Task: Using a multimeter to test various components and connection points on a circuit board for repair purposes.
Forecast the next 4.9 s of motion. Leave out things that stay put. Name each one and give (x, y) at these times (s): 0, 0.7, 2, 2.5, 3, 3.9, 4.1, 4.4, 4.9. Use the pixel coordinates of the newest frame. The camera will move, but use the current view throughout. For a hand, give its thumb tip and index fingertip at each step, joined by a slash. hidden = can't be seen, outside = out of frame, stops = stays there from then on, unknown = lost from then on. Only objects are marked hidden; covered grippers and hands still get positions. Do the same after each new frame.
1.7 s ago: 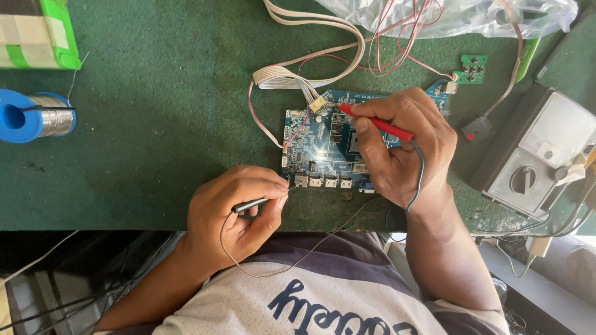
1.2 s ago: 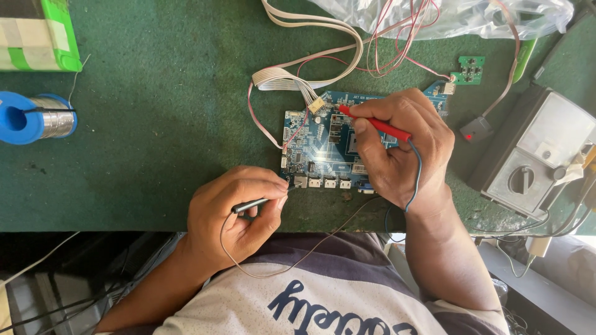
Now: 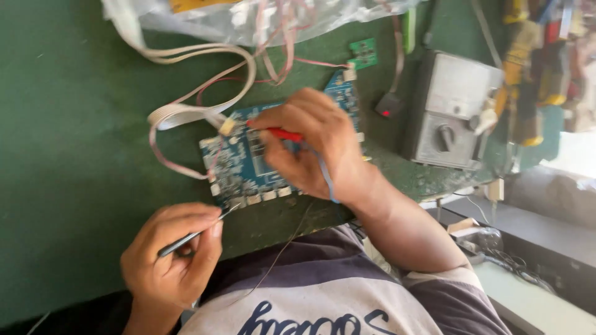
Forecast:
red multimeter probe: (276, 131) (390, 157) (431, 196) (423, 185) (424, 179) (309, 172) stops
black multimeter probe: (189, 238) (190, 235) (191, 237) (192, 232) (189, 229) stops
right hand: (264, 128)/(255, 128) (376, 162)/(384, 136) (433, 199)/(432, 184) (426, 190)/(424, 172) (425, 180)/(424, 173) (271, 244)/(299, 184) (272, 241)/(300, 186) stops

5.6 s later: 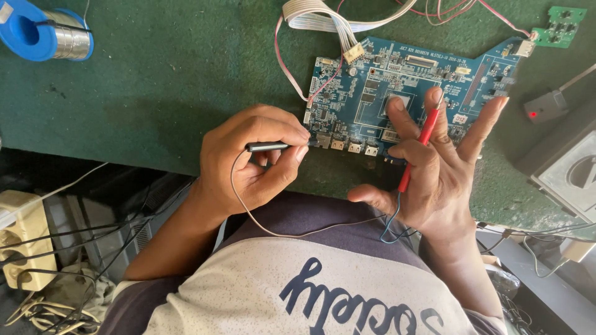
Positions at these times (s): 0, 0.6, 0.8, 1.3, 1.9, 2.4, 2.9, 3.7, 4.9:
red multimeter probe: (419, 149) (430, 150) (423, 148) (426, 148) (441, 156) (511, 204) (493, 187) (514, 149) outside
black multimeter probe: (275, 145) (275, 146) (274, 146) (275, 144) (275, 146) (276, 150) (275, 155) (276, 148) (256, 145)
left hand: (303, 143)/(301, 146) (302, 143)/(300, 146) (302, 143)/(300, 146) (301, 144)/(300, 145) (302, 143)/(302, 145) (302, 150)/(305, 150) (300, 151)/(300, 155) (300, 147)/(303, 147) (285, 147)/(279, 136)
right hand: (351, 202)/(399, 158) (352, 203)/(399, 153) (350, 203)/(398, 155) (350, 202)/(400, 154) (364, 198)/(411, 155) (529, 235)/(517, 179) (481, 182)/(490, 167) (501, 141)/(507, 131) outside

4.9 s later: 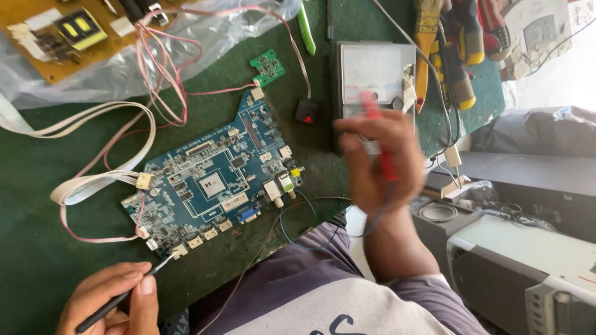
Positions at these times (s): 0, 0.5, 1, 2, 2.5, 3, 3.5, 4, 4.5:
red multimeter probe: (379, 137) (402, 130) (403, 135) (224, 189) (219, 186) (216, 185) (213, 185) (220, 185) (212, 189)
right hand: (351, 134)/(347, 127) (375, 136)/(386, 123) (381, 131)/(384, 126) (209, 191)/(216, 179) (205, 186)/(213, 179) (202, 186)/(210, 179) (198, 187)/(205, 180) (209, 185)/(204, 183) (198, 190)/(200, 187)

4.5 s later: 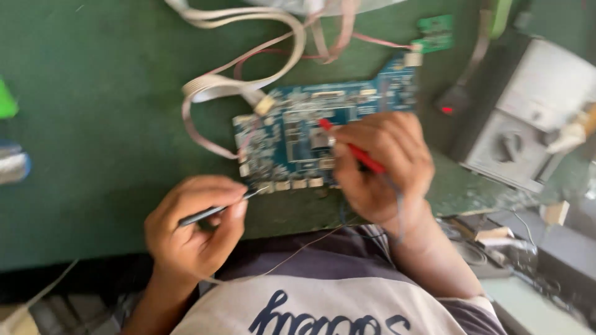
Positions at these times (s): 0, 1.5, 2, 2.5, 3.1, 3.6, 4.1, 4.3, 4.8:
left hand: (239, 202)/(240, 199) (236, 198)/(228, 196) (236, 199)/(228, 196) (235, 198)/(228, 195) (238, 209)/(233, 199) stops

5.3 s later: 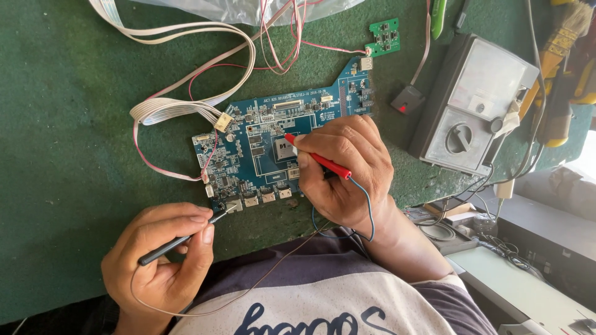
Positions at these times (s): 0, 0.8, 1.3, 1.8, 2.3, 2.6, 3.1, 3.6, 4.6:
red multimeter probe: (317, 156) (313, 154) (310, 151) (307, 152) (306, 151) (308, 155) (310, 153) (317, 153) (320, 154)
right hand: (304, 147)/(299, 146) (296, 150)/(297, 141) (293, 146)/(295, 140) (291, 146)/(292, 140) (290, 147)/(289, 139) (294, 149)/(291, 142) (300, 151)/(294, 143) (306, 150)/(300, 145) (312, 146)/(307, 143)

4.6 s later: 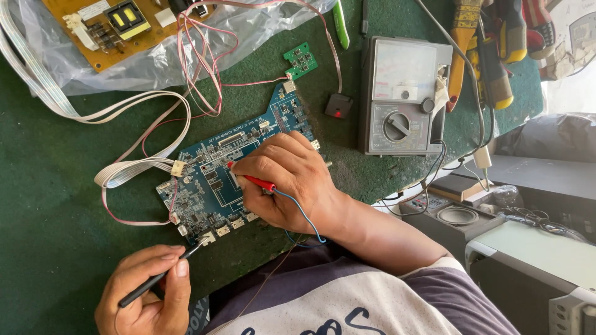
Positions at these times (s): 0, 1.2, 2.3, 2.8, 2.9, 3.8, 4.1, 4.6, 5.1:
red multimeter probe: (251, 178) (264, 188) (264, 188) (265, 188) stops
black multimeter probe: (155, 278) (151, 261) (163, 260) (163, 261) (164, 262) (158, 267) stops
left hand: (185, 261)/(176, 258) (146, 284)/(156, 270) (159, 265)/(150, 256) (162, 264)/(154, 254) (162, 264)/(154, 254) (167, 261)/(162, 256) (167, 259)/(160, 255) (171, 258)/(163, 253) (178, 255)/(169, 252)
right hand: (242, 172)/(236, 171) (251, 176)/(253, 168) (251, 176)/(252, 166) (252, 177)/(250, 166) (251, 177)/(250, 166) (252, 173)/(252, 167) (253, 174)/(252, 168) (256, 172)/(252, 166) (251, 172)/(251, 165)

